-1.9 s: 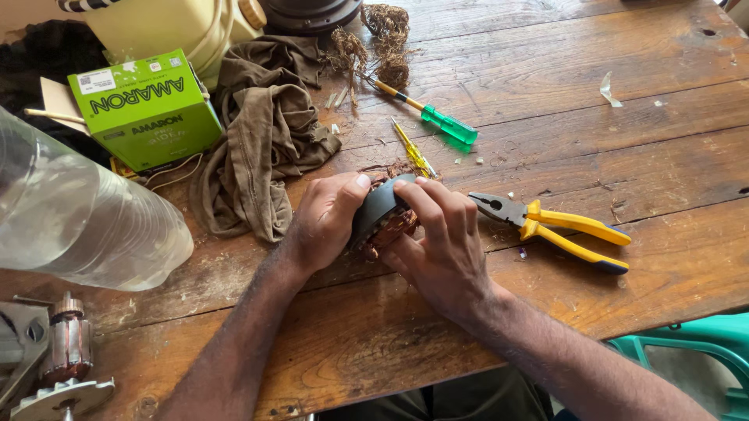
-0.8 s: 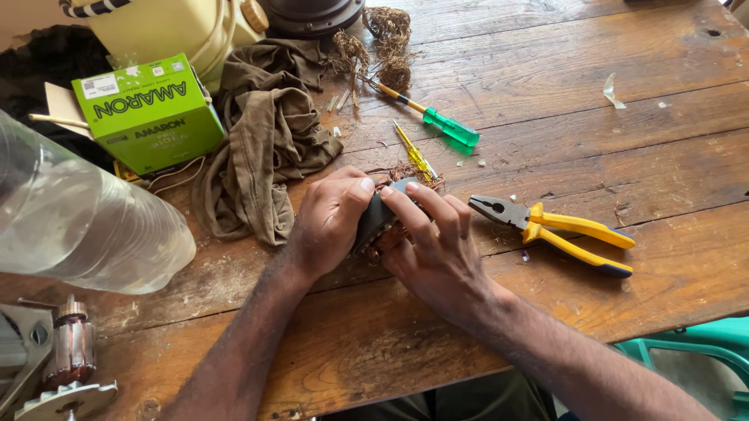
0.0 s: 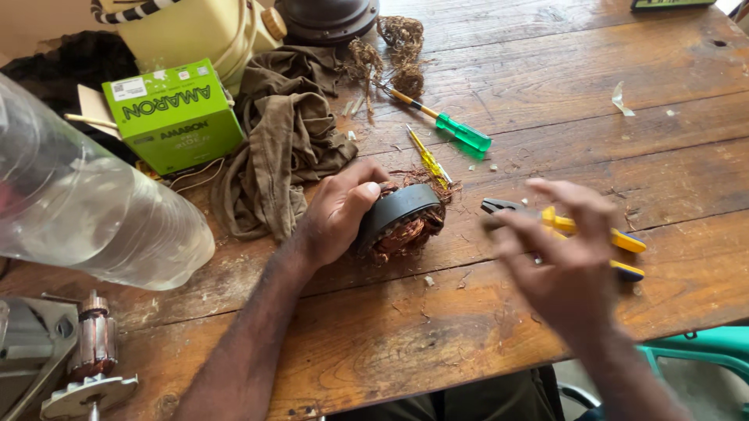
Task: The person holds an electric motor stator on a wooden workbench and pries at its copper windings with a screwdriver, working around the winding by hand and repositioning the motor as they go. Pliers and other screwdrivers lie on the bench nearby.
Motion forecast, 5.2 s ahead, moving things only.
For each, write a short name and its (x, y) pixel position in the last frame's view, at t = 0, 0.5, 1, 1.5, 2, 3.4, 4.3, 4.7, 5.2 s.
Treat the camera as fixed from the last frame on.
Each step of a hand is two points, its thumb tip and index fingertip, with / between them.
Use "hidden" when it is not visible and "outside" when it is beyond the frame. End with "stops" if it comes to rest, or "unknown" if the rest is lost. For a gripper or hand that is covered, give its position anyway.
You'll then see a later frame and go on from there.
grey motor stator with copper windings: (401, 219) (395, 220) (400, 218) (410, 217) (414, 214) (396, 210) (395, 212) (422, 231) (401, 213)
small yellow screwdriver: (428, 158) (428, 158) (518, 208) (449, 276) (445, 276) (431, 264) (428, 265) stops
left hand: (371, 189)/(385, 189) (383, 189)/(410, 170) (380, 184)/(417, 177) (392, 180)/(414, 176) (390, 170)/(403, 169) (361, 165)/(391, 172) (367, 166)/(399, 169) (419, 206)/(426, 179) (384, 175)/(412, 170)
right hand: (502, 235)/(505, 216) (463, 184)/(451, 154) (520, 213)/(519, 201) (441, 284)/(446, 262) (436, 286)/(441, 261) (431, 281)/(428, 242) (425, 279)/(423, 246) (427, 275)/(428, 254) (416, 267)/(418, 251)

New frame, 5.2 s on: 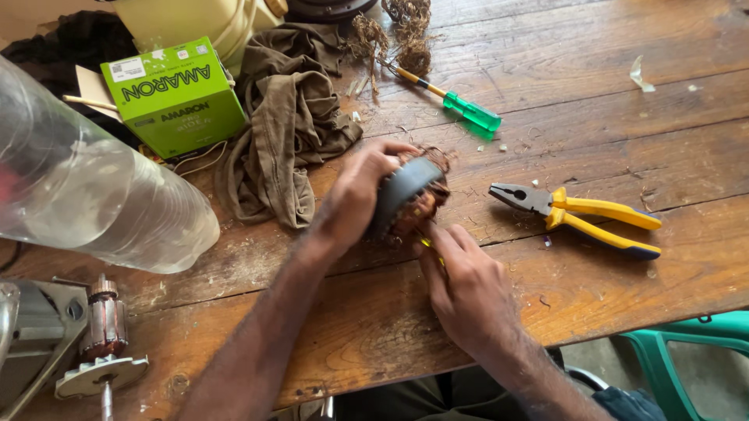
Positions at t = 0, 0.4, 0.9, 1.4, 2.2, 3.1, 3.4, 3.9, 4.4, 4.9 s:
grey motor stator with copper windings: (407, 196) (405, 200) (406, 200) (407, 200) (403, 200) (420, 214) (413, 206) (401, 196) stops
small yellow screwdriver: (431, 249) (436, 252) (435, 258) (431, 257) (432, 253) (438, 256) (440, 257) (438, 251) (437, 245) (465, 255)
left hand: (390, 157)/(419, 152) (383, 163)/(410, 156) (385, 160)/(412, 156) (385, 163)/(410, 158) (382, 162)/(406, 155) (411, 184)/(423, 159) (398, 170)/(415, 160) (370, 148)/(397, 165) (384, 161)/(407, 156) (387, 157)/(394, 169)
right hand: (422, 251)/(424, 235) (424, 253)/(427, 228) (428, 263)/(427, 234) (424, 262)/(420, 227) (410, 240)/(409, 227) (423, 245)/(417, 265) (416, 246)/(400, 239) (424, 244)/(401, 217) (425, 213)/(411, 220) (449, 264)/(449, 234)

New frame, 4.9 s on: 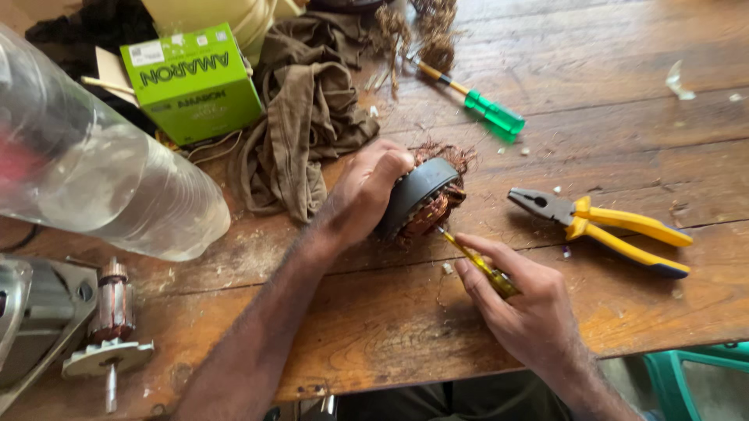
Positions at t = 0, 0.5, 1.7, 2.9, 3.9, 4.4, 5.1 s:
small yellow screwdriver: (477, 261) (465, 269) (453, 273) (456, 277) (444, 253) (457, 236) (466, 254)
left hand: (403, 156)/(409, 167) (399, 159)/(406, 177) (397, 158)/(407, 188) (405, 173)/(440, 171) (407, 166)/(439, 163) stops
right hand: (460, 268)/(462, 238) (452, 279)/(449, 243) (442, 274)/(442, 238) (445, 291)/(436, 251) (464, 280)/(462, 254) (452, 251)/(452, 250) (457, 262)/(463, 255)

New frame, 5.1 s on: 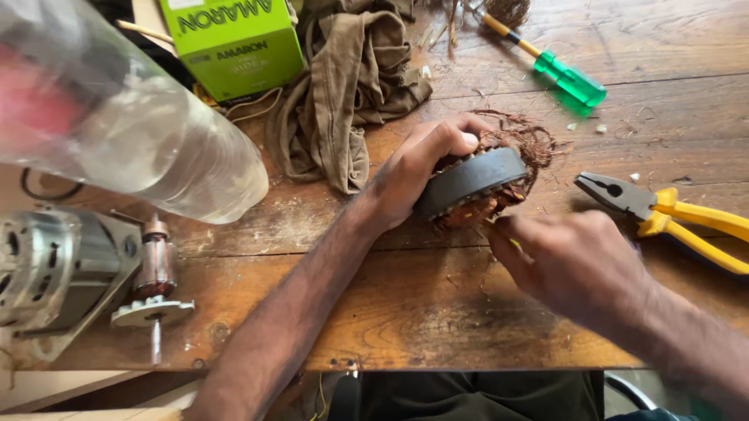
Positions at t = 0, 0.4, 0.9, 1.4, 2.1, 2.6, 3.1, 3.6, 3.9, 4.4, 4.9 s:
grey motor stator with copper windings: (474, 184) (460, 178) (456, 178) (465, 184) (462, 176) (466, 181) (470, 176) (475, 169) (473, 168) (479, 163) (454, 155)
small yellow screwdriver: (510, 239) (511, 237) (512, 234) (513, 232) (492, 218) (504, 208) (518, 217) (533, 228) (501, 248) (503, 228) (501, 216)
left hand: (463, 137)/(494, 143) (453, 133)/(493, 141) (445, 136)/(483, 136) (453, 145)/(494, 138) (449, 135)/(492, 130) (455, 140)/(495, 136) (453, 133)/(495, 126) (462, 126)/(489, 114) (456, 120)/(487, 114) (459, 113)/(465, 101) (419, 110)/(440, 109)
right hand: (500, 246)/(507, 239) (491, 223)/(488, 234) (491, 229)/(488, 232) (489, 234)/(492, 232) (492, 232)/(490, 230) (494, 224)/(499, 231) (510, 218)/(511, 242) (516, 233)/(518, 213) (486, 247)/(485, 209) (494, 232)/(498, 199) (493, 222)/(499, 183)

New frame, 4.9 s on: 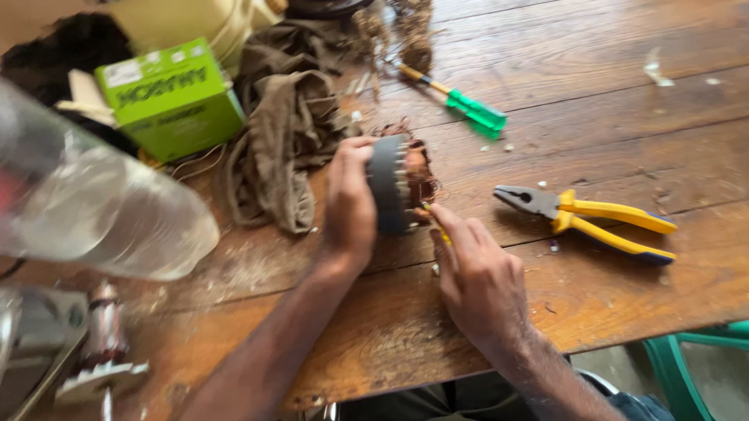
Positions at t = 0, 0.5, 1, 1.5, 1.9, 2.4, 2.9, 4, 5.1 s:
grey motor stator with copper windings: (396, 184) (396, 196) (430, 220) (394, 197) (399, 202) (403, 203) (404, 212) (410, 219) (378, 199)
small yellow screwdriver: (442, 233) (452, 249) (461, 265) (430, 244) (442, 250) (443, 248) (445, 245) hidden (496, 208)
left hand: (356, 148)/(377, 145) (373, 152)/(403, 155) (428, 189)/(441, 174) (364, 146)/(401, 174) (380, 164)/(411, 159) (385, 162)/(411, 159) (390, 182)/(420, 167) (397, 185)/(430, 176) (354, 163)/(377, 172)
right hand: (437, 239)/(435, 203) (436, 261)/(428, 226) (438, 263)/(442, 250) (425, 247)/(421, 220) (426, 251)/(426, 224) (414, 250)/(415, 239) (419, 241)/(404, 239) (421, 247)/(410, 251) (393, 233)/(404, 212)

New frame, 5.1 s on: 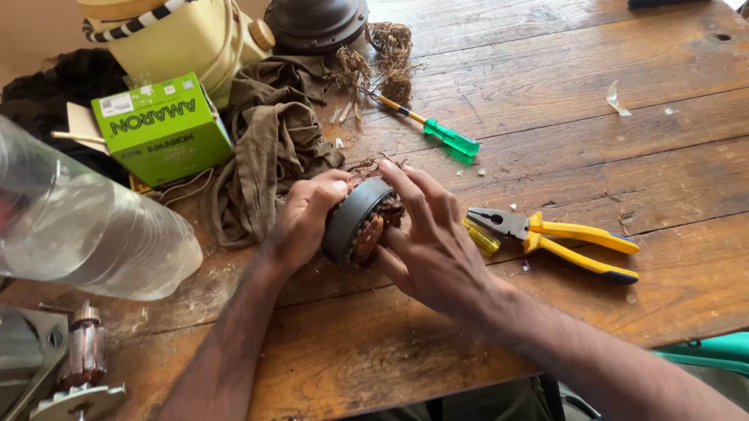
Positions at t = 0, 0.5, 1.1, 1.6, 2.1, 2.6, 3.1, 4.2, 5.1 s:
grey motor stator with copper windings: (359, 221) (357, 229) (359, 228) (356, 230) stops
left hand: (337, 186)/(359, 195) (335, 194)/(337, 218) (334, 193)/(333, 220) (343, 192)/(346, 218) (351, 197)/(349, 231) (352, 196)/(349, 232) (354, 198)/(346, 234) (354, 208)/(346, 235) (356, 205)/(355, 227)

